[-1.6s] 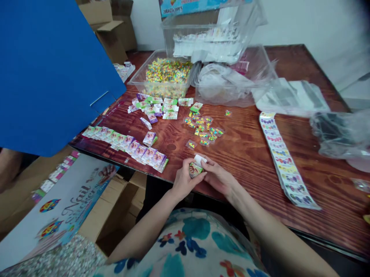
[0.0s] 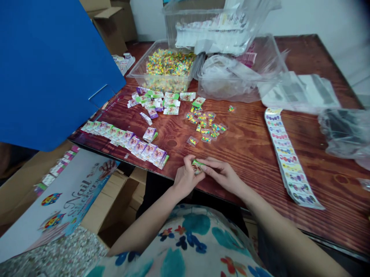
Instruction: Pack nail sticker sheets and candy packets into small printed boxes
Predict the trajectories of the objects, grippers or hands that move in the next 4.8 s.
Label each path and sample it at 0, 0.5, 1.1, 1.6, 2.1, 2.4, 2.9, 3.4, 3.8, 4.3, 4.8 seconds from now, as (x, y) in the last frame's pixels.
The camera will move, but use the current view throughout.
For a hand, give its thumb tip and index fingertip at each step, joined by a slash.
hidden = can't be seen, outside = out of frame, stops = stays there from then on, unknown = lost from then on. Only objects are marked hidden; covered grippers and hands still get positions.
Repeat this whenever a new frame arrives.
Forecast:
small green printed box: (197, 166) (197, 164) (152, 132) stops
small green printed box: (199, 102) (199, 102) (199, 102) (198, 99) (198, 106) (219, 122) (221, 150) (252, 160) (231, 154) (217, 153) (204, 158)
small purple printed box: (146, 119) (146, 119) (146, 119) (144, 110) (178, 127) stops
nail sticker sheet: (288, 159) (288, 159) (288, 159) (288, 159) (288, 159) (288, 159) (301, 158) (287, 157) (245, 180) (239, 170) (224, 169)
left hand: (203, 172)/(195, 158) (201, 165)/(193, 154) (156, 136)/(150, 127) (155, 114)/(144, 107) (179, 128)/(182, 126) (202, 141)/(206, 117) (211, 154)/(208, 141) (235, 163)/(226, 156) (228, 160)/(216, 153) (222, 163)/(209, 154) (211, 163)/(199, 158)
right hand: (203, 169)/(194, 163) (207, 162)/(199, 153) (205, 146)/(201, 145) (194, 112)/(193, 106) (200, 114)/(197, 114) (217, 125)/(212, 125) (288, 148)/(283, 138) (280, 144)/(273, 146) (229, 163)/(223, 155) (227, 170)/(219, 160) (217, 176)/(207, 171)

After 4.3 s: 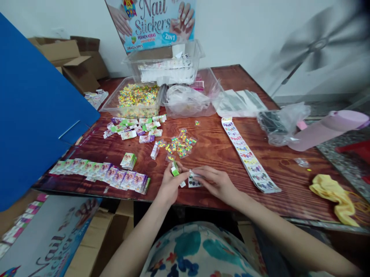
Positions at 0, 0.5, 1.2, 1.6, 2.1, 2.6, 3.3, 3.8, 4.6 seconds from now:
small green printed box: (175, 169) (169, 175) (154, 179) (162, 179) (178, 180) (179, 181) (178, 177) (178, 178) (179, 185)
nail sticker sheet: (195, 179) (185, 181) (165, 179) (173, 181) (173, 175) (174, 175) hidden hidden hidden
clear packet of colorful candy: (171, 158) (171, 158) (173, 167) (182, 178) (179, 175) hidden hidden hidden hidden
left hand: (192, 174)/(182, 168) (185, 177)/(175, 174) (168, 177)/(160, 177) (175, 176)/(168, 176) (180, 184)/(176, 175) (182, 182)/(177, 175) (184, 180)/(177, 174) (188, 181)/(177, 172) (172, 178)/(172, 175)
right hand: (198, 180)/(190, 172) (191, 188)/(182, 185) (171, 169)/(174, 170) (179, 179)/(183, 177) (180, 172)/(177, 173) (181, 173)/(176, 175) (189, 177)/(175, 174) (181, 170)/(180, 161) (180, 178)/(177, 175)

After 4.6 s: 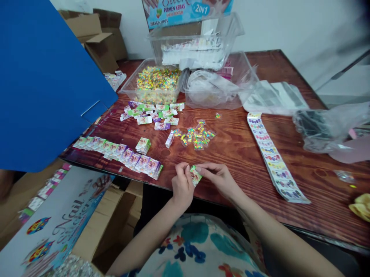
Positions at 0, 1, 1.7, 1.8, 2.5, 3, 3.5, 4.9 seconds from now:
small green printed box: (195, 176) (170, 150) (156, 148) stops
small purple printed box: (169, 139) (169, 139) (181, 143) (185, 147) (197, 159) (213, 164) (199, 166) (176, 163)
nail sticker sheet: (274, 159) (274, 159) (274, 159) (274, 159) (275, 156) (229, 180) (216, 177) (192, 169)
left hand: (187, 168)/(187, 166) (171, 154)/(169, 143) (175, 156)/(179, 139) (179, 156)/(183, 143) (210, 167)/(201, 162) (231, 171)/(217, 166) (216, 174)/(205, 167) (190, 166)/(181, 165)
right hand: (197, 169)/(193, 166) (180, 146)/(176, 144) (174, 152)/(175, 136) (180, 155)/(180, 140) (268, 151)/(263, 144) (239, 153)/(233, 156) (222, 163)/(213, 159) (201, 147)/(195, 147)

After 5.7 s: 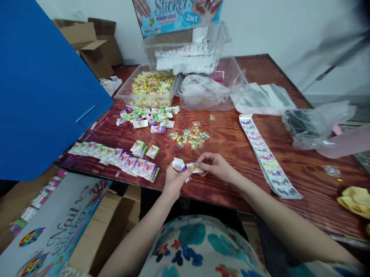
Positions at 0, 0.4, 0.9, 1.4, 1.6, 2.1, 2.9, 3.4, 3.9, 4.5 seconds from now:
small purple printed box: (179, 165) (188, 169) (189, 174) (192, 174) (193, 174) (195, 174) (192, 174) (191, 175) (191, 170) (193, 171)
nail sticker sheet: (195, 168) (198, 159) (192, 167) hidden hidden hidden hidden hidden hidden hidden
clear packet of colorful candy: (196, 166) (199, 159) (192, 168) hidden hidden hidden hidden hidden hidden hidden
left hand: (194, 167)/(185, 167) (194, 171)/(182, 165) (192, 174)/(186, 169) (197, 176)/(189, 168) (198, 177)/(190, 169) (204, 179)/(195, 170) (198, 177)/(187, 166) (198, 177)/(188, 165) (196, 173)/(186, 162) (201, 174)/(189, 162)
right hand: (194, 166)/(197, 165) (201, 158)/(201, 157) (194, 166)/(187, 170) (197, 168)/(188, 164) (196, 169)/(186, 157) (195, 171)/(194, 167) (195, 173)/(193, 168) (196, 176)/(190, 171) (198, 170)/(193, 163) (202, 171)/(195, 169)

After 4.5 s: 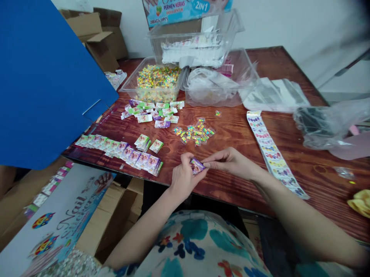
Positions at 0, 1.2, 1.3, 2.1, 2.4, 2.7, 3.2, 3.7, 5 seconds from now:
small purple printed box: (197, 166) (155, 139) (155, 139) (155, 144) stops
small purple printed box: (162, 124) (162, 124) (162, 124) (162, 124) (162, 124) (162, 124) (162, 124) (162, 124) (193, 144)
nail sticker sheet: (273, 155) (273, 155) (273, 155) (241, 151) (217, 171) (207, 168) (210, 165) (211, 157) (212, 137)
left hand: (205, 169)/(193, 157) (162, 142)/(161, 138) (163, 142)/(161, 138) (242, 160)/(238, 149) (229, 158)/(223, 158) (217, 157)/(211, 157) (215, 163)/(204, 158) (199, 143)/(198, 146) (205, 143)/(202, 139)
right hand: (206, 166)/(199, 163) (277, 139)/(273, 135) (276, 141)/(271, 136) (262, 141)/(253, 142) (230, 159)/(224, 153) (217, 172)/(212, 157) (217, 166)/(208, 159) (215, 161)/(207, 157) (213, 136)/(210, 131)

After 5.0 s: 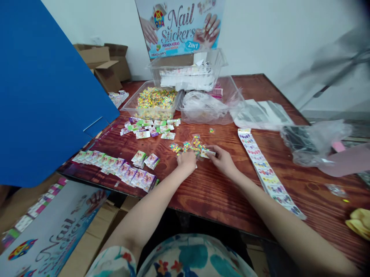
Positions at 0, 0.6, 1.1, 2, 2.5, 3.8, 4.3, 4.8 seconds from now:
small purple printed box: (188, 160) (191, 178) (188, 183) (192, 180) (194, 185) (193, 186) stops
nail sticker sheet: (207, 153) (205, 169) (204, 173) (203, 175) (200, 177) hidden hidden hidden
clear packet of colorful candy: (203, 152) (206, 169) (203, 174) (202, 176) (199, 178) hidden hidden hidden
left hand: (200, 160)/(198, 156) (198, 174)/(198, 171) (203, 172)/(196, 174) (191, 186)/(192, 170) (196, 189)/(192, 177) (201, 191)/(193, 180) (199, 189)/(188, 180) (200, 191)/(189, 179)
right hand: (208, 153)/(205, 149) (200, 174)/(199, 169) (201, 174)/(199, 171) (201, 175)/(200, 173) (198, 179)/(197, 175) (198, 182)/(198, 165) (195, 188)/(191, 184) (197, 185)/(194, 184)

